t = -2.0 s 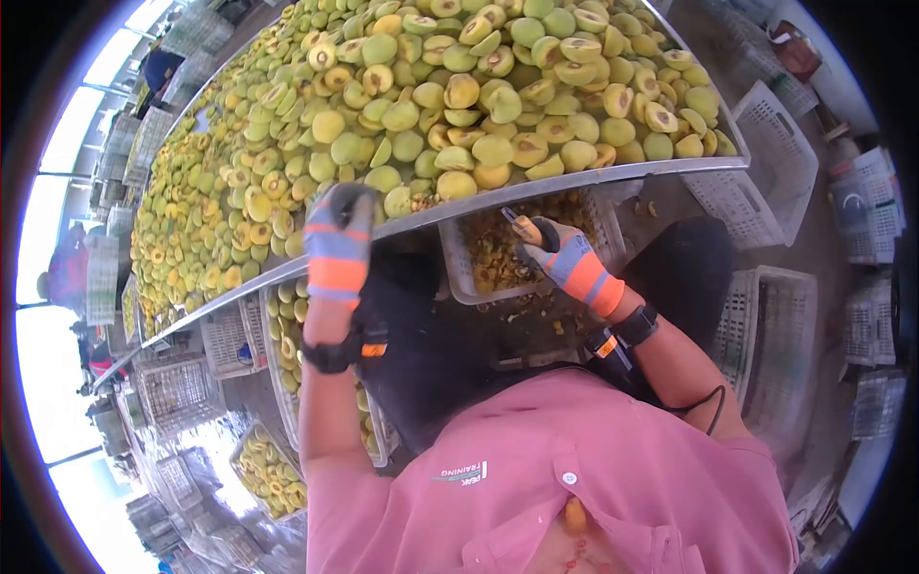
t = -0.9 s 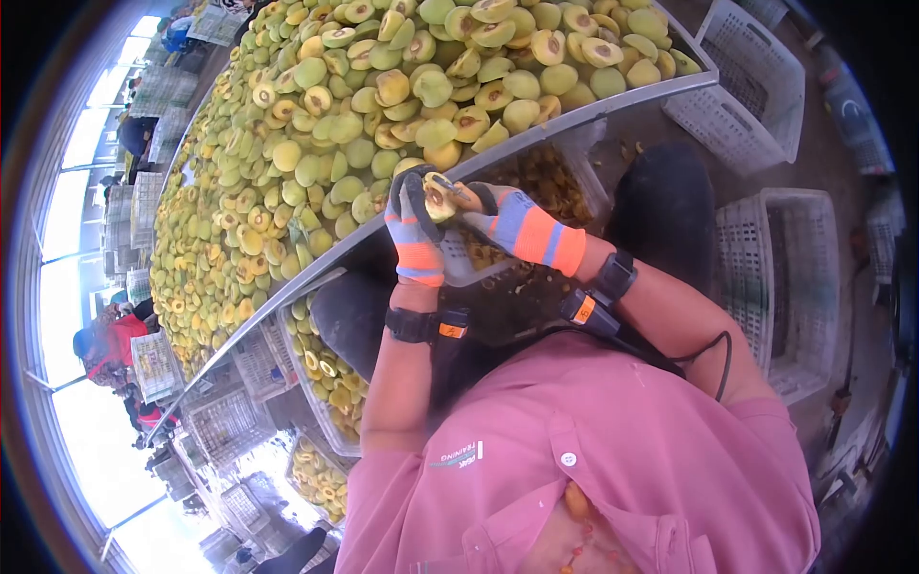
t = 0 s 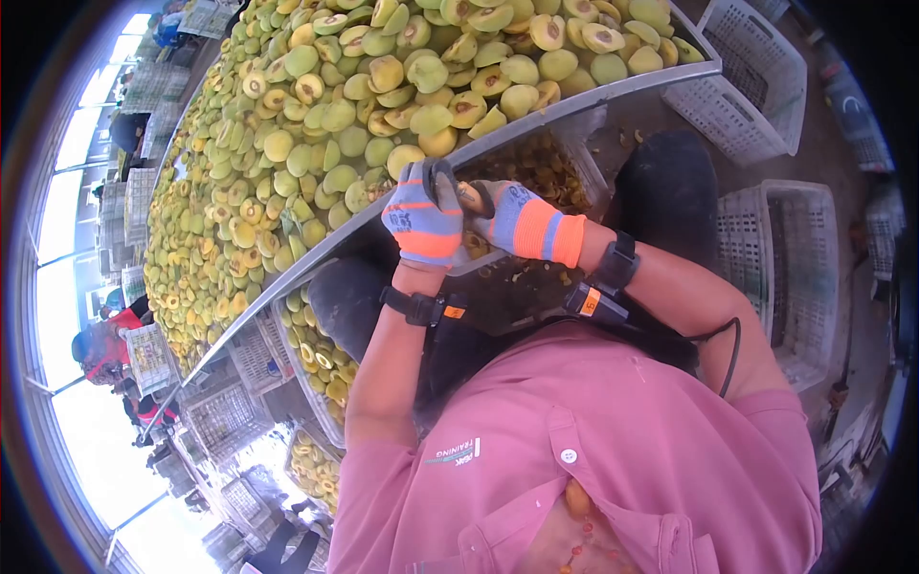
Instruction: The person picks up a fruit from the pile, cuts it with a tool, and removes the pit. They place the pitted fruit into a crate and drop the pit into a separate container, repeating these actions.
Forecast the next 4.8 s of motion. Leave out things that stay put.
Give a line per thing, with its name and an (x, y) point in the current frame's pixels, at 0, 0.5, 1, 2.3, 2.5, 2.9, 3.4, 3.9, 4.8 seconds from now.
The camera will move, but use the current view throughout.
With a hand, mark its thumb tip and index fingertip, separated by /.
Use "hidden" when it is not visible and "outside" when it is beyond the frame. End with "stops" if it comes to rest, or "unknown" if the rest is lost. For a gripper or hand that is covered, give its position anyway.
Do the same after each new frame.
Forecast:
wooden-handled pitting knife: (468, 195) (474, 205) (477, 197) (483, 228) (485, 226) (498, 236) (492, 197) (501, 210) (492, 174)
yellow-green peach half: (442, 194) (452, 211) (453, 188) (456, 210) (461, 215) (479, 221) (416, 224) (322, 339) hidden
left hand: (440, 172)/(436, 164) (451, 192)/(451, 180) (450, 168)/(451, 161) (468, 191)/(477, 183) (463, 190)/(467, 181) (483, 196)/(493, 194) (381, 208)/(412, 195) (299, 343)/(302, 331) (274, 252)/(269, 236)
right hand: (473, 223)/(466, 205) (490, 230)/(484, 215) (473, 224)/(476, 202) (499, 264)/(481, 259) (486, 252)/(491, 251) (517, 269)/(518, 278) (496, 220)/(510, 205) (496, 225)/(502, 220) (486, 193)/(499, 210)

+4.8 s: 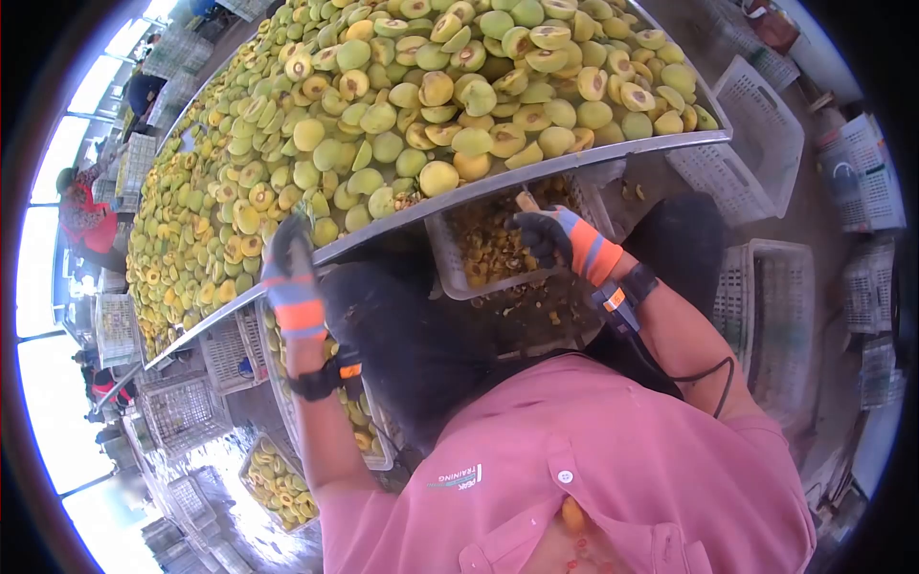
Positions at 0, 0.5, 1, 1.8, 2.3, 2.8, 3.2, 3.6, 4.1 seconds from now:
wooden-handled pitting knife: (527, 204) (535, 201) (519, 205) (524, 193) (515, 214) (522, 223) (515, 234) (517, 228) (519, 237)
yellow-green peach half: (471, 142) (456, 137) (474, 199) (480, 204) (483, 201) (493, 206) (486, 224) (497, 213) (487, 221)
brown peach pit: hidden hidden (481, 199) (489, 203) (493, 196) (493, 211) (493, 224) hidden hidden
left hand: (298, 237)/(294, 219) (484, 130)/(467, 121) (462, 168)/(477, 164) (492, 216)/(494, 176) (481, 181)/(487, 173) (506, 201)/(506, 186) (498, 206)/(497, 192) (494, 187)/(506, 186) (499, 200)/(508, 196)
right hand: (518, 220)/(527, 238) (528, 222)/(526, 223) (520, 229)/(507, 206) (515, 216)/(509, 202) (505, 238)/(503, 245) (515, 250)/(520, 264) (514, 257)/(510, 258) (513, 251)/(509, 250) (519, 264)/(518, 266)

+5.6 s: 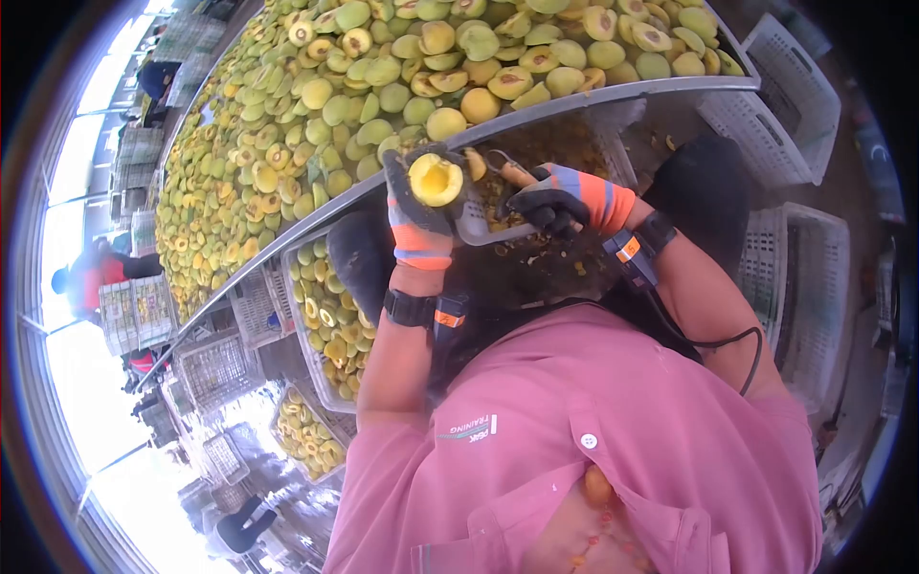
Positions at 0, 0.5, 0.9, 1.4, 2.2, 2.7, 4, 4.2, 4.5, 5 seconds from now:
wooden-handled pitting knife: (515, 174) (509, 187) (508, 196) (514, 181) (501, 158) (503, 162) (506, 196) (515, 178) (531, 139) (524, 171)
yellow-green peach half: (435, 179) (310, 291) hidden hidden hidden hidden hidden hidden hidden hidden
yellow-green peach half: hidden hidden hidden hidden (455, 151) (477, 154) (481, 183) (425, 194) (306, 263) hidden
brown peach pit: hidden hidden hidden hidden (453, 149) (477, 151) (481, 178) (500, 165) hidden hidden
left hand: (386, 160)/(433, 149) (289, 296)/(301, 281) (316, 349)/(315, 347) (389, 125)/(353, 114) (477, 155)/(455, 129) (476, 134)/(465, 120) (459, 151)/(491, 155) (375, 173)/(423, 164) (278, 272)/(294, 249) (294, 315)/(294, 308)
right hand: (523, 203)/(523, 216) (501, 209)/(514, 215) (503, 220)/(511, 220) (514, 204)/(514, 199) (497, 182)/(494, 177) (499, 187)/(499, 182) (512, 213)/(499, 233) (512, 191)/(513, 204) (513, 156)/(514, 166) (510, 189)/(521, 208)

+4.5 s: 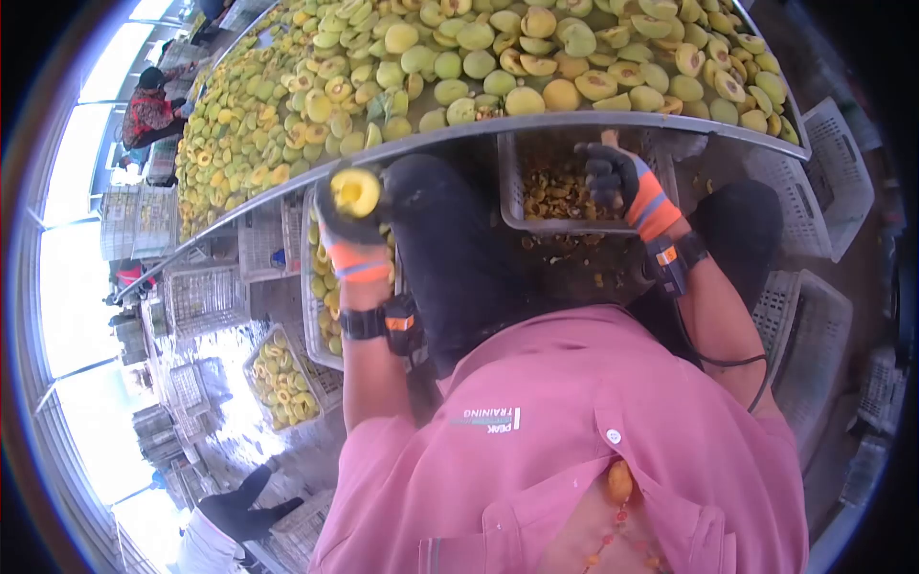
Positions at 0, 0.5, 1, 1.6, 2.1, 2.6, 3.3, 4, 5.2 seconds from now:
wooden-handled pitting knife: (609, 139) (593, 167) (615, 152) (643, 117) (603, 131) (584, 157) (585, 168) (593, 158) (597, 186)
yellow-green peach half: hidden hidden (553, 37) (612, 116) (562, 136) (571, 140) (571, 142) (577, 133) (580, 148)
left hand: (323, 192)/(344, 175) (309, 252)/(309, 245) (566, 46)/(550, 26) (591, 135)/(623, 99) (567, 133)/(552, 91) (556, 110)/(572, 114) (585, 132)/(586, 128) (582, 132)/(584, 113) (594, 144)/(593, 130)
right hand: (588, 150)/(586, 159) (576, 179)/(581, 200) (594, 165)/(599, 185) (637, 120)/(622, 144) (591, 149)/(585, 136) (577, 178)/(570, 172) (570, 182)/(567, 183) (581, 180)/(577, 190) (588, 217)/(578, 207)

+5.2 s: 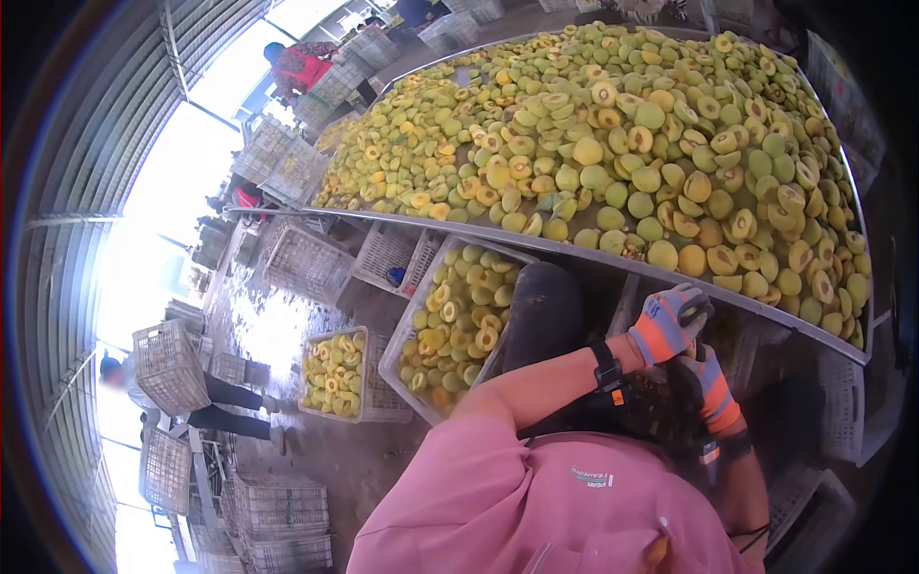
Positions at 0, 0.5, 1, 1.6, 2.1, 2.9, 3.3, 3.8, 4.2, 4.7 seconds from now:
wooden-handled pitting knife: (691, 349) (698, 356) (687, 360) (701, 318) (681, 351) (677, 363) (665, 360) (664, 361) (665, 363) (656, 366)
yellow-green peach half: (691, 316) (699, 333) (678, 337) (554, 284) (421, 374) hidden hidden hidden hidden hidden
left hand: (702, 316)/(705, 305) (712, 325)/(713, 329) (684, 312)/(692, 327) (534, 269)/(558, 262) (432, 366)/(425, 362) (420, 388)/(409, 379) (419, 385)/(418, 387) (436, 372)/(418, 364) (434, 363)/(415, 353) (448, 329)/(431, 323)
right hand: (673, 371)/(670, 361) (687, 377)/(674, 363) (682, 379)/(669, 383) (690, 322)/(681, 330) (678, 355)/(666, 360) (662, 370)/(663, 373) (655, 370)/(659, 377) (654, 370)/(659, 375) (653, 371)/(663, 363) (646, 373)/(656, 372)

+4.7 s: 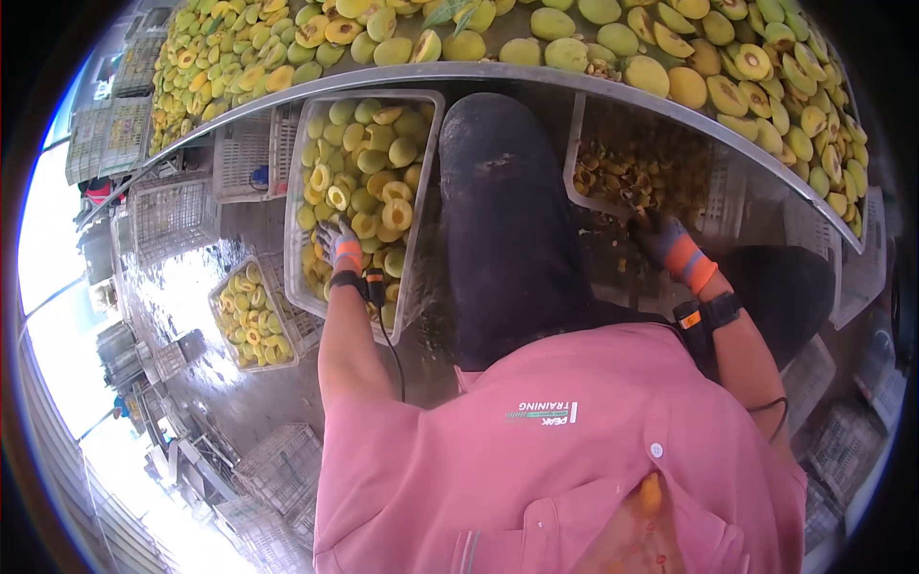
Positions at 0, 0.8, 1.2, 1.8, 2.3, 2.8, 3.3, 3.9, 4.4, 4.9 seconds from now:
wooden-handled pitting knife: (640, 217) (639, 215) (639, 216) (656, 218) (737, 184) (801, 196) (803, 193) (741, 180) (719, 185) (768, 185)
yellow-green peach half: hidden hidden hidden hidden hidden (789, 89) (786, 181) (744, 165) (729, 161) (758, 153)
left hand: (344, 217)/(321, 218) (427, 227)/(390, 207) (428, 225)/(393, 201) (415, 188)/(381, 184) (712, 19)/outside (775, 105)/(804, 71) (780, 178)/(789, 131) (749, 118)/(748, 138) (749, 145)/(741, 153) (769, 159)/(762, 130)
right hand: (632, 228)/(638, 222) (634, 229)/(640, 222) (639, 234)/(645, 220) (658, 237)/(662, 224) (728, 199)/(722, 184) (795, 195)/(782, 186) (798, 199)/(774, 201) (735, 208)/(726, 184) (708, 206)/(697, 193) (756, 188)/(739, 184)

